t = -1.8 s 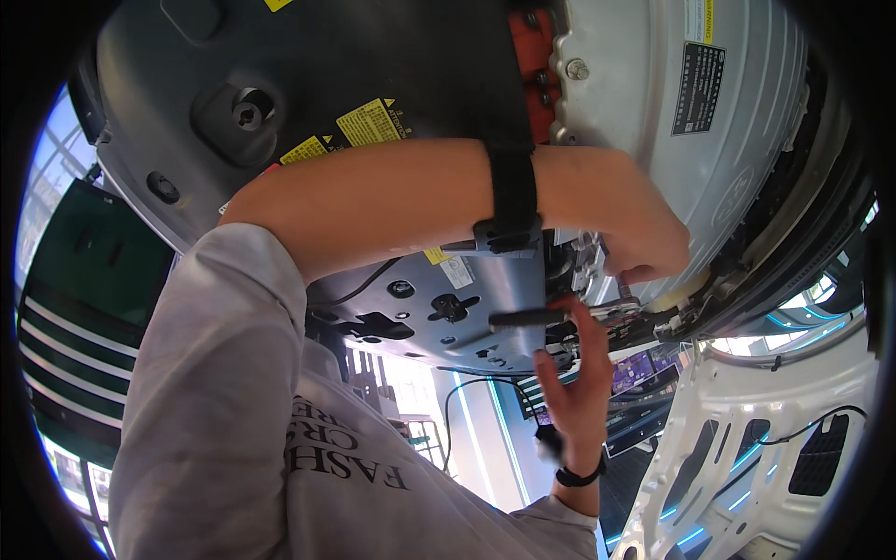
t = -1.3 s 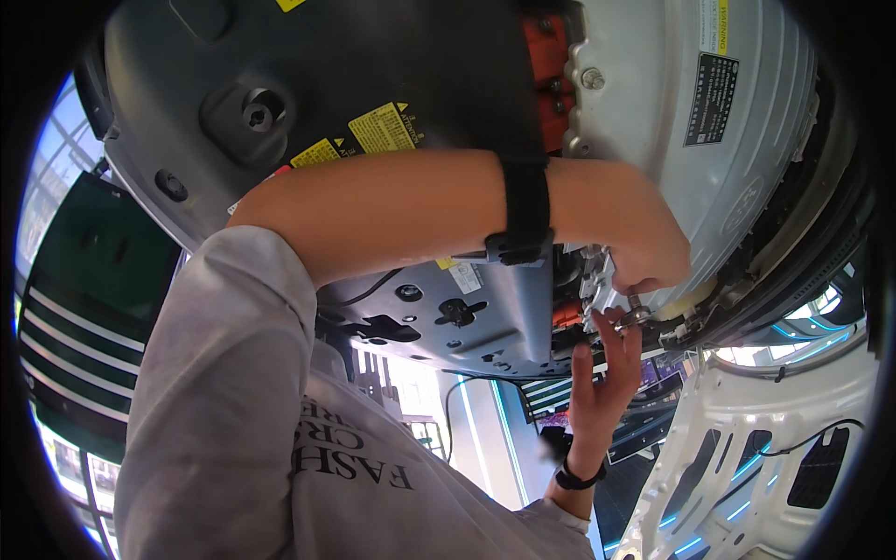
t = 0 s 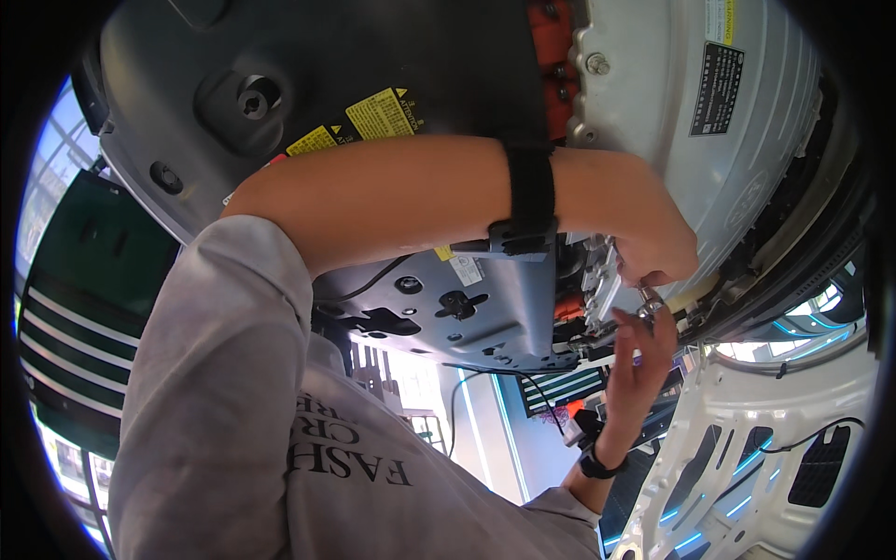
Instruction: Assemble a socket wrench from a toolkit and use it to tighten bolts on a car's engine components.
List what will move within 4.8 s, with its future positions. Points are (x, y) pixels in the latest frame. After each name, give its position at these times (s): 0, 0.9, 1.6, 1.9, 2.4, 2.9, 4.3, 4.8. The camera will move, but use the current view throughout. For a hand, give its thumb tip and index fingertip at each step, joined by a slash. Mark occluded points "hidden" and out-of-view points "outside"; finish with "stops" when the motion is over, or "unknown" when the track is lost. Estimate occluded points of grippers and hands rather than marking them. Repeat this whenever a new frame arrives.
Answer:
chrome ratchet socket wrench with black handle: (648, 309) (603, 373) (590, 325) (565, 334) (516, 346) (502, 332) stops
left hand: (640, 279)/(643, 280) (581, 355)/(615, 353) (585, 266)/(613, 270) (587, 260)/(597, 260) (596, 234)/(606, 225) (595, 195)/(598, 173) (615, 212)/(623, 194) (618, 214)/(623, 189)
right hand: (612, 335)/(622, 315) (578, 370)/(592, 368) (586, 317)/(594, 306) (562, 329)/(567, 319) (517, 343)/(515, 338) (507, 335)/(514, 339) (498, 324)/(514, 330) (501, 328)/(516, 332)

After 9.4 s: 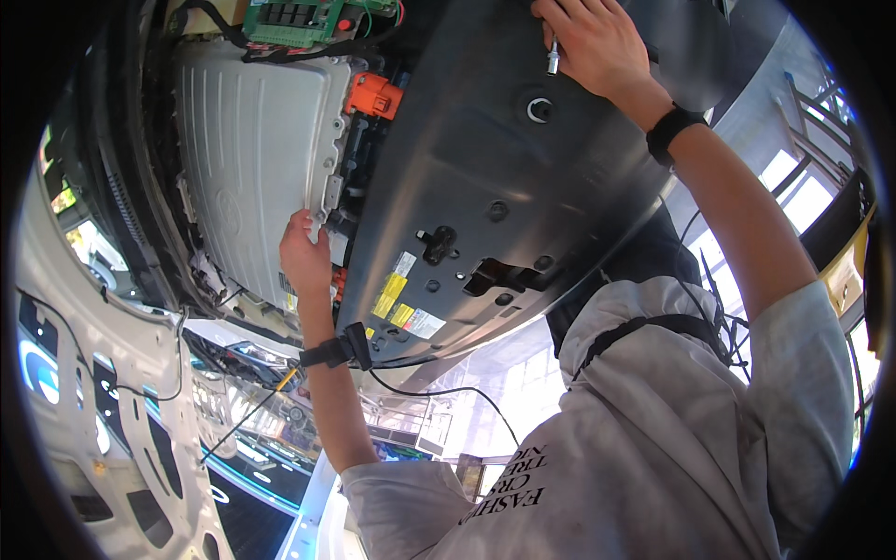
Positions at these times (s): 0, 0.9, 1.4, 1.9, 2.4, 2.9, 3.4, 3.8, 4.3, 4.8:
left hand: (320, 228)/(314, 219) (319, 246)/(317, 256) (320, 246)/(318, 254) (322, 241)/(321, 255) (317, 244)/(320, 257) (319, 241)/(319, 256) (319, 242)/(323, 258) (325, 245)/(319, 248) stops

